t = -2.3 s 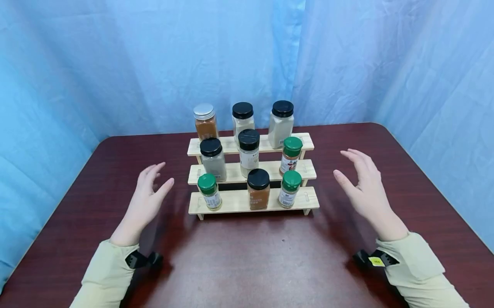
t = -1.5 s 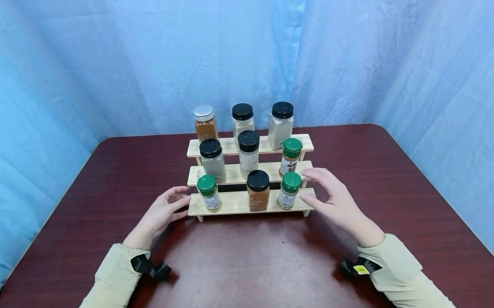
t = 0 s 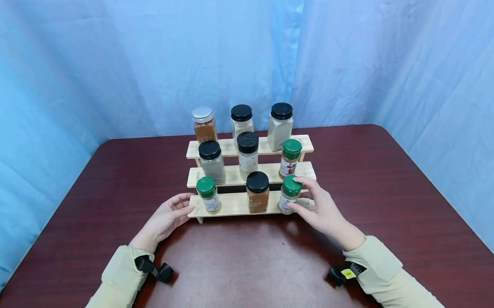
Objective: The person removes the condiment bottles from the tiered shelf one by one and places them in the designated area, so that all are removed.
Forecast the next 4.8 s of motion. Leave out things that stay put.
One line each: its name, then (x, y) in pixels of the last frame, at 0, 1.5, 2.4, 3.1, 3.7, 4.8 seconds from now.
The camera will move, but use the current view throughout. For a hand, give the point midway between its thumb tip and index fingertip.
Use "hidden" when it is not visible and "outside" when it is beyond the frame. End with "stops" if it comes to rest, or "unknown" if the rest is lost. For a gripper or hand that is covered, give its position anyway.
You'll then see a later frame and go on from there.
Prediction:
small green-capped spice bottle with white label: (289, 194) (336, 164) (330, 153) (325, 151) stops
right hand: (295, 192) (343, 160) (335, 146) (331, 146) (331, 146) (343, 148)

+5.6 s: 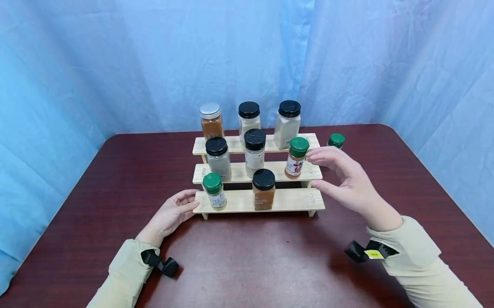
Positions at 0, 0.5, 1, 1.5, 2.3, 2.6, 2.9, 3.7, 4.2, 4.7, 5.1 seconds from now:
square black-lidded jar of brown spice: (264, 189) (264, 189) (264, 189) (264, 189) (264, 190) (263, 190) (263, 193) (297, 196) (330, 188) (346, 181) (350, 178)
right hand: (313, 171) (283, 180) (271, 186) (267, 191) (266, 188) (265, 188) (265, 191) (301, 196) (336, 187) (350, 178) (353, 173)

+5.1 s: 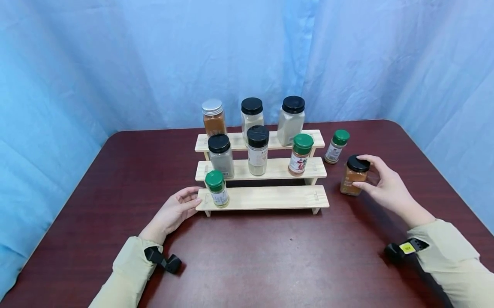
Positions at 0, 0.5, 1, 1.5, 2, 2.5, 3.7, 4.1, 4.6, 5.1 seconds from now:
square black-lidded jar of brown spice: (354, 175) (358, 167) (361, 161) (362, 155) (361, 151) (360, 147) stops
right hand: (358, 170) (363, 163) (366, 158) (369, 151) (368, 146) (367, 143) (377, 138) (382, 140) (366, 154) (329, 175)

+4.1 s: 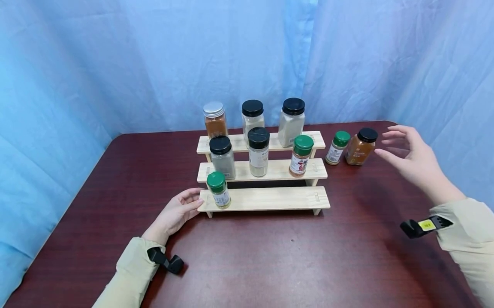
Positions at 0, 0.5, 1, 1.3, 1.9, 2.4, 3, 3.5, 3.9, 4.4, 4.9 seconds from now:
green-capped bottle of pale yellow spice: (219, 190) (219, 190) (219, 190) (219, 190) (219, 190) (219, 190) (219, 190) (219, 190) (219, 191) (226, 191) (243, 192)
right hand: (382, 140) (367, 155) (329, 175) (298, 181) (243, 186) (222, 192) (222, 193) (222, 192) (221, 190) (229, 190) (248, 191)

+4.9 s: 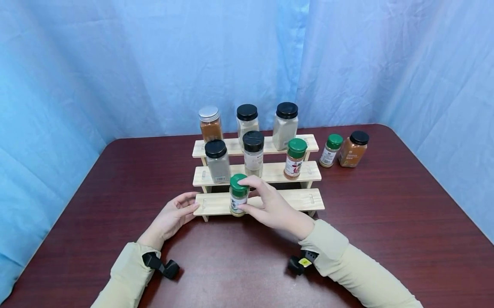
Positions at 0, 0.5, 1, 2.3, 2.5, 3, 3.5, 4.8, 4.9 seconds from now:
green-capped bottle of pale yellow spice: (239, 195) (259, 192) (282, 192) (335, 184) (343, 181) (360, 168) (370, 163) (381, 157) (380, 157)
right hand: (243, 194) (265, 192) (287, 191) (341, 181) (348, 176) (365, 161) (376, 156) (386, 151) (386, 151)

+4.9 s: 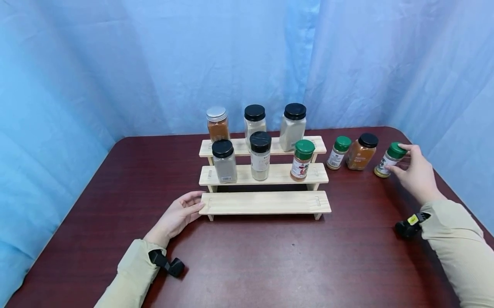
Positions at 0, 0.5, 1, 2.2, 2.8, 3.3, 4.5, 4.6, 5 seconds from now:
right hand: (396, 155) (394, 152) (393, 151) (397, 150) (377, 153) (350, 160) (308, 159) stops

